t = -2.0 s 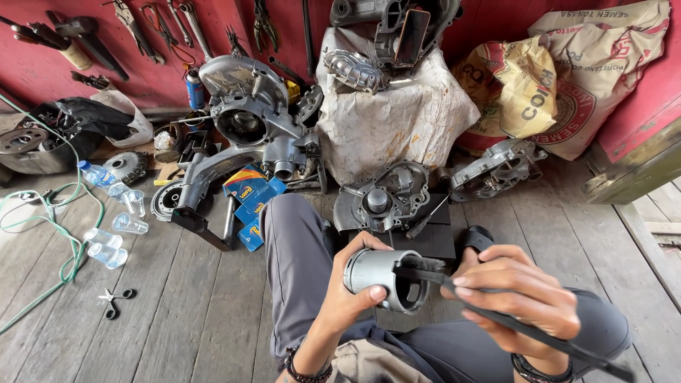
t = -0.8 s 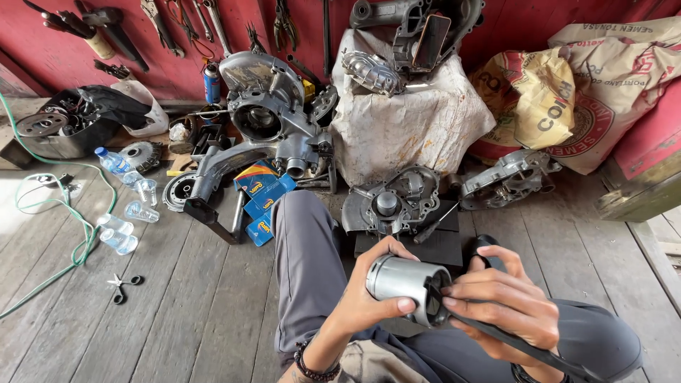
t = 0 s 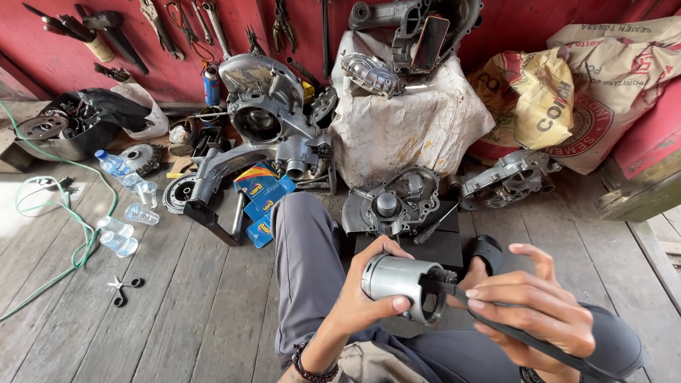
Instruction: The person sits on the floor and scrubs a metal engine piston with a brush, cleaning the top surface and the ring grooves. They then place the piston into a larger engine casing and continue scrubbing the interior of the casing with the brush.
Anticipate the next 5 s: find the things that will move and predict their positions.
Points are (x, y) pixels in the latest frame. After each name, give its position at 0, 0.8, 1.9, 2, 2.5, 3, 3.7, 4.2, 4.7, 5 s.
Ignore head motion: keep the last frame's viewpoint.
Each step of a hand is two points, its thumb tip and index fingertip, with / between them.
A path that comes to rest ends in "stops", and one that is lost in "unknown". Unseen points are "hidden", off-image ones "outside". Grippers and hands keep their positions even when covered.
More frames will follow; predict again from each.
black long-handled brush: (519, 332) (521, 340) (531, 335) (534, 336) (563, 322) (530, 307) (525, 319) (552, 318) stops
left hand: (407, 301)/(406, 263) (418, 308)/(415, 269) (413, 304)/(412, 264) (415, 304)/(411, 265) (401, 302)/(398, 260) (414, 307)/(393, 250) (433, 328)/(400, 265) (422, 320)/(388, 269) (427, 322)/(396, 275) (428, 325)/(397, 275)
right hand: (476, 318)/(472, 311) (462, 322)/(456, 312) (474, 320)/(466, 310) (475, 320)/(465, 309) (516, 306)/(509, 299) (477, 292)/(472, 290) (471, 299)/(466, 297) (497, 301)/(491, 297) (489, 301)/(486, 293) (491, 307)/(489, 296)

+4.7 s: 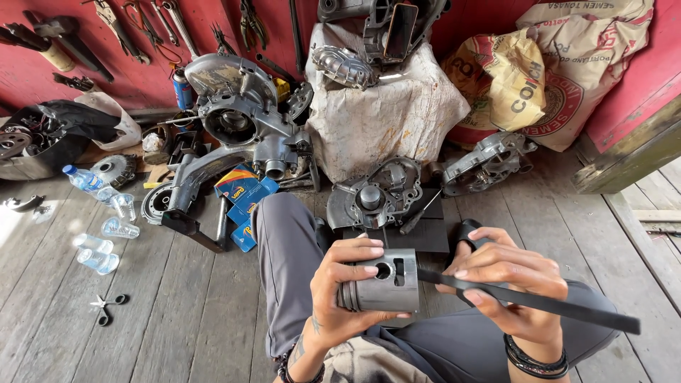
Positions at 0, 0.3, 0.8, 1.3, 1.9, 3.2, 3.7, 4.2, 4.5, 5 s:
silver metal piston: (380, 281) (380, 282) (380, 281) (388, 286) (362, 283) (364, 282) (369, 281) (362, 276) (364, 234) (382, 174)
black long-handled brush: (519, 299) (521, 302) (525, 307) (518, 307) (616, 324) hidden hidden hidden (494, 196) (423, 172)
left hand: (406, 316)/(371, 273) (407, 319)/(372, 273) (409, 319)/(373, 271) (413, 325)/(380, 278) (382, 324)/(348, 266) (384, 325)/(347, 263) (387, 324)/(352, 262) (357, 307)/(345, 250) (337, 216)/(381, 217) (363, 145)/(394, 163)
right hand: (465, 290)/(462, 281) (468, 295)/(466, 284) (470, 301)/(477, 296) (464, 297)/(471, 296) (599, 321)/(568, 333) unknown

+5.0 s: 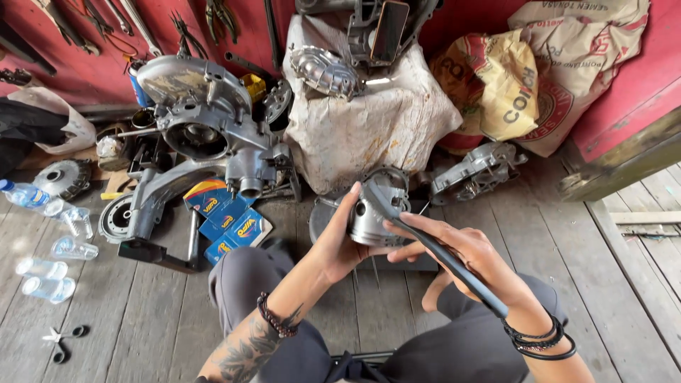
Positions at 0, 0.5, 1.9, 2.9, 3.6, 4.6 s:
silver metal piston: (379, 216) (358, 172) (345, 184) (347, 177) (349, 176) (343, 174)
black long-handled brush: (436, 248) (388, 214) (393, 175) (392, 193) (393, 189) (381, 202)
left hand: (359, 184)/(392, 198) (351, 162)/(359, 172) (323, 155)/(346, 169) (329, 153)/(353, 169) (330, 150)/(344, 169) (342, 157)/(335, 160)
right hand: (425, 273)/(399, 219) (384, 205)/(367, 181) (378, 184)/(384, 186) (379, 195)/(381, 195) (383, 197)/(382, 193) (373, 201)/(375, 200)

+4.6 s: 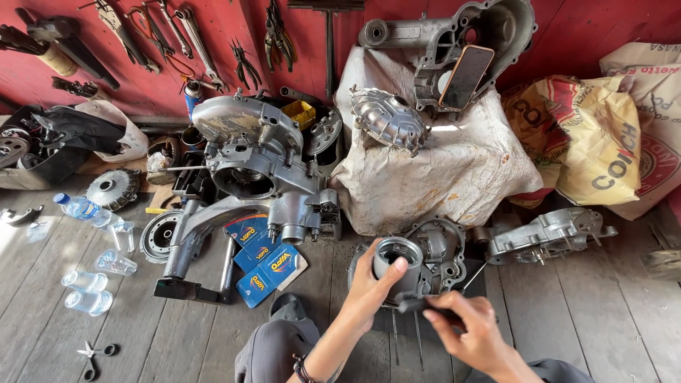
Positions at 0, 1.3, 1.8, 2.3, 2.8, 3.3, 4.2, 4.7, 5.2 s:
black long-handled brush: (441, 312) (453, 306) (436, 315) (450, 308) (459, 307) (447, 318) (453, 287) (445, 286) (439, 292)
left hand: (400, 257)/(386, 243) (400, 260)/(406, 259) (393, 255)/(389, 246) (398, 255)/(405, 255) (404, 261)/(409, 262) (402, 256)/(404, 253) (419, 277)/(410, 246) (417, 265)/(409, 245) (383, 241)/(382, 232)
right hand: (431, 309)/(433, 307) (443, 302)/(446, 304) (429, 315)/(433, 313) (439, 308)/(443, 308) (442, 307)/(445, 306) (432, 314)/(435, 311) (443, 297)/(445, 293) (437, 295)/(440, 288) (424, 302)/(431, 299)

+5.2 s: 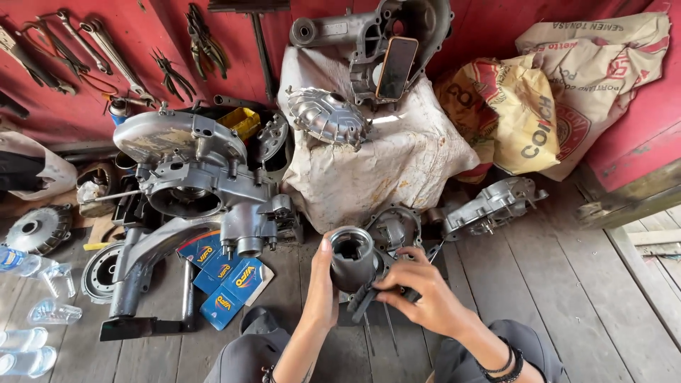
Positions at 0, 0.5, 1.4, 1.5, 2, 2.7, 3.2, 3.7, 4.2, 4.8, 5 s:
silver metal piston: (352, 259) (343, 263) (365, 258) (366, 257) (372, 256) (377, 254) (372, 246) (371, 249) (368, 251) (367, 251) (362, 250)
black long-handled brush: (392, 282) (405, 268) (415, 281) (421, 277) (413, 286) (425, 276) (420, 288) (425, 279) (424, 278) (424, 279) (416, 291)
left hand: (330, 242)/(333, 232) (342, 259)/(338, 248) (381, 252)/(375, 238) (383, 253)/(378, 238) (394, 258)/(382, 236) (393, 251)/(385, 234) (357, 236)/(352, 226) (371, 244)/(362, 226) (375, 245)/(373, 235) stops
right hand: (379, 295)/(385, 290) (388, 283)/(391, 279) (397, 289)/(401, 286) (403, 284)/(408, 280) (396, 293)/(401, 288) (406, 281)/(411, 277) (403, 283)/(405, 285) (409, 276)/(411, 280) (409, 277)/(411, 280) (408, 277)/(412, 280) (404, 285)/(407, 290)

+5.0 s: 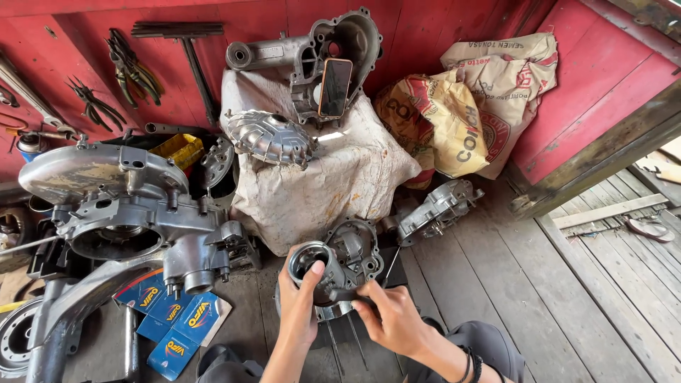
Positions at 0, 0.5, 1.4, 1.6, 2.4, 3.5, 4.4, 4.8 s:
black long-handled brush: (371, 302) (376, 305) (368, 297) (376, 286) (377, 287) (371, 300) (372, 291) (374, 290)
right hand: (359, 297)/(363, 302) (359, 300)/(365, 303) (357, 294)/(360, 296) (361, 288)/(364, 293) (363, 287)/(367, 291) (357, 294)/(361, 299) (360, 296)/(356, 285) (361, 295)/(358, 284)

